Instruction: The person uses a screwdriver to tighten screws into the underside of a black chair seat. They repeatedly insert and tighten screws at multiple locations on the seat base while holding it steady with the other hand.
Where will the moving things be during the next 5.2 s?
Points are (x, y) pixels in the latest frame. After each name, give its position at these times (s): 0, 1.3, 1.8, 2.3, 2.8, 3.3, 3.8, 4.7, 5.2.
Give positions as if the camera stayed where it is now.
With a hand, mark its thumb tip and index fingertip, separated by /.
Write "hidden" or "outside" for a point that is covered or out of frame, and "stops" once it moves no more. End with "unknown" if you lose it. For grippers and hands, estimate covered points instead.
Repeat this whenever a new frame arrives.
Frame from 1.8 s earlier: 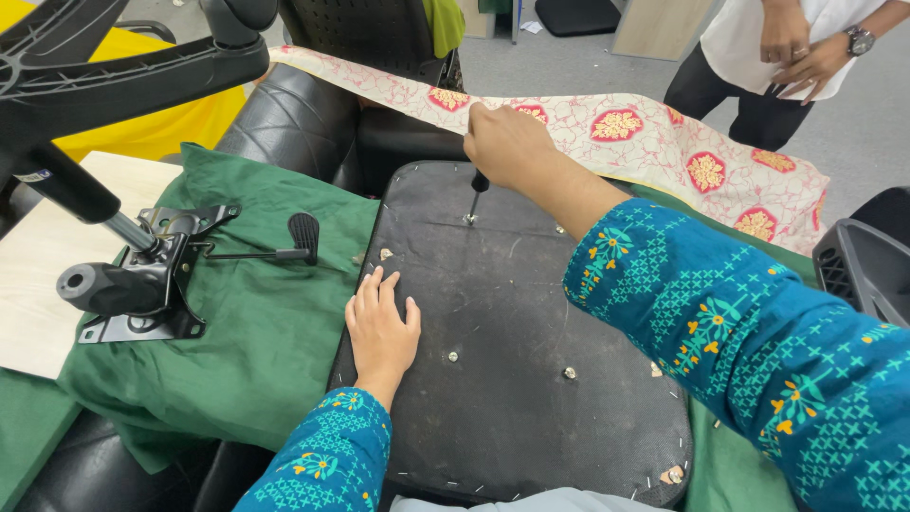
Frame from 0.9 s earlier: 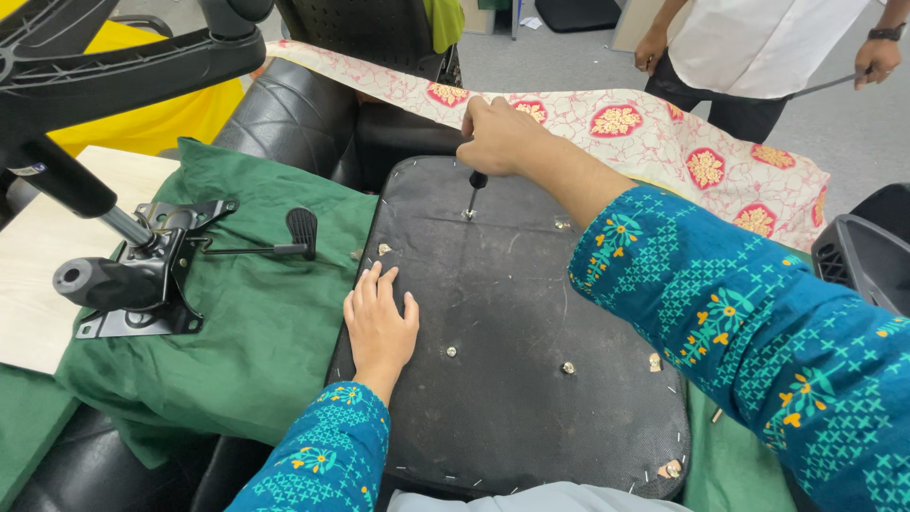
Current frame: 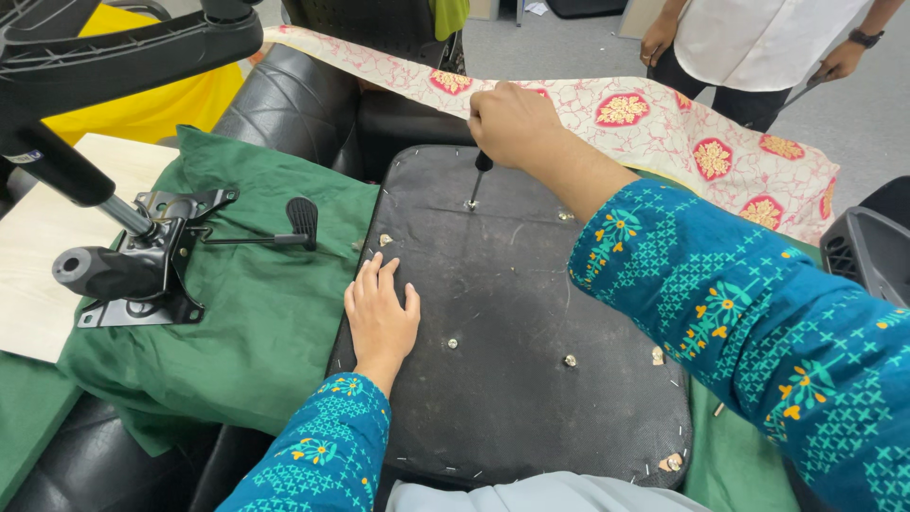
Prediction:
right hand: (478, 122)/(483, 122) (477, 129)/(470, 103) (461, 142)/(456, 107) (469, 141)/(468, 108) (483, 155)/(476, 106) (488, 152)/(481, 100) (466, 164)/(456, 119) (461, 146)/(476, 135) (460, 143)/(469, 136)

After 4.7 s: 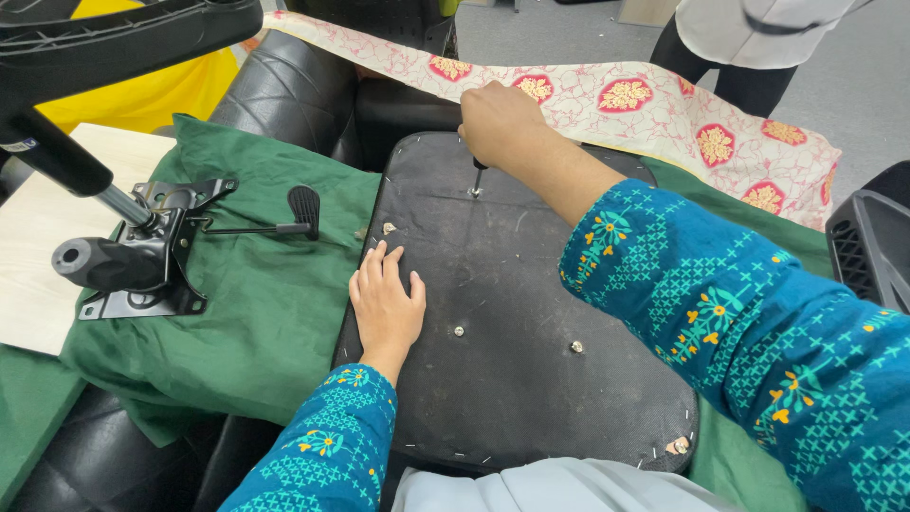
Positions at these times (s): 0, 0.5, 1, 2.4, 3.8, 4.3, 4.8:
black-handled screwdriver: (481, 161) (479, 163) (478, 166) (489, 161) (552, 168) (563, 195) (558, 195)
left hand: (413, 274)/(395, 249) (412, 275)/(395, 250) (412, 275)/(395, 249) (412, 276)/(395, 250) (487, 212)/(476, 190) (488, 186)/(480, 187) (490, 181)/(472, 181)
right hand: (467, 134)/(482, 123) (465, 131)/(475, 124) (474, 146)/(468, 126) (490, 127)/(497, 127) (575, 167)/(577, 170) (578, 219)/(580, 209) (575, 216)/(575, 212)

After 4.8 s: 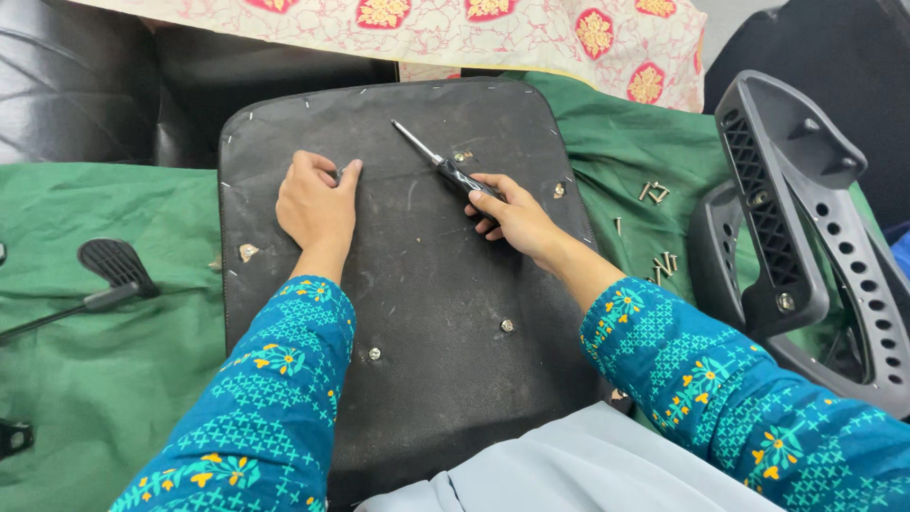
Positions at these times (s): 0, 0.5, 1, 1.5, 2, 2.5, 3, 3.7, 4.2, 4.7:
left hand: (356, 166)/(332, 174) (351, 171)/(337, 160) (351, 172)/(345, 175) (352, 170)/(336, 179) (346, 163)/(333, 152) (351, 162)/(337, 172) (348, 163)/(327, 158) (347, 170)/(338, 160) (355, 163)/(342, 172) (354, 171)/(351, 164)
right hand: (474, 195)/(471, 181) (477, 190)/(469, 181) (482, 184)/(472, 180) (483, 184)/(473, 181) (483, 177)/(471, 173) (483, 177)/(472, 175) (484, 176)/(472, 176) (484, 177)/(472, 177) (474, 205)/(470, 180) (473, 204)/(471, 180)

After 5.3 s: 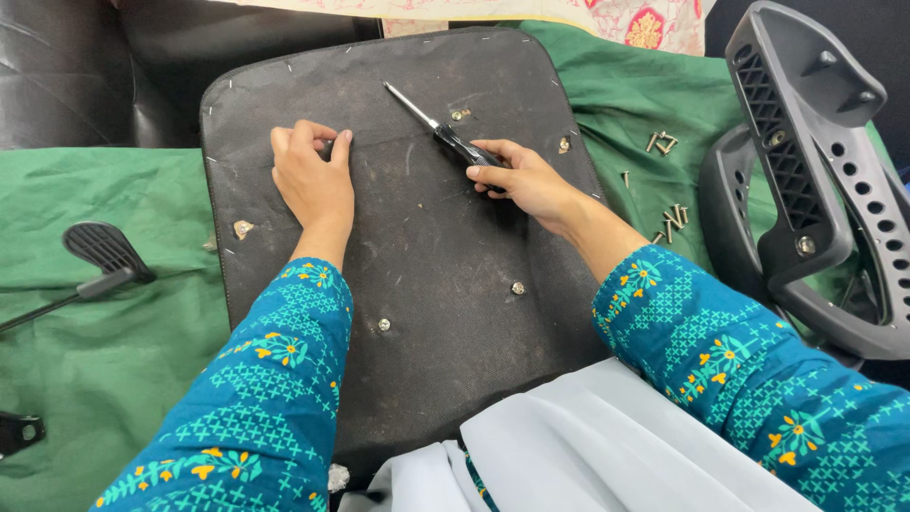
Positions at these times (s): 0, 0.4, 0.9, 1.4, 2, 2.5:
black-handled screwdriver: (444, 134) (443, 134) (451, 137) (456, 195) (499, 255) (514, 276)
left hand: (348, 135)/(332, 141) (343, 139)/(338, 137) (350, 156)/(346, 137) (422, 219)/(387, 179) (447, 285)/(414, 245) (415, 402)/(359, 355)
right hand: (471, 173)/(468, 148) (472, 172)/(469, 146) (481, 169)/(475, 151) (492, 240)/(489, 197) (537, 296)/(532, 261) (553, 327)/(560, 275)

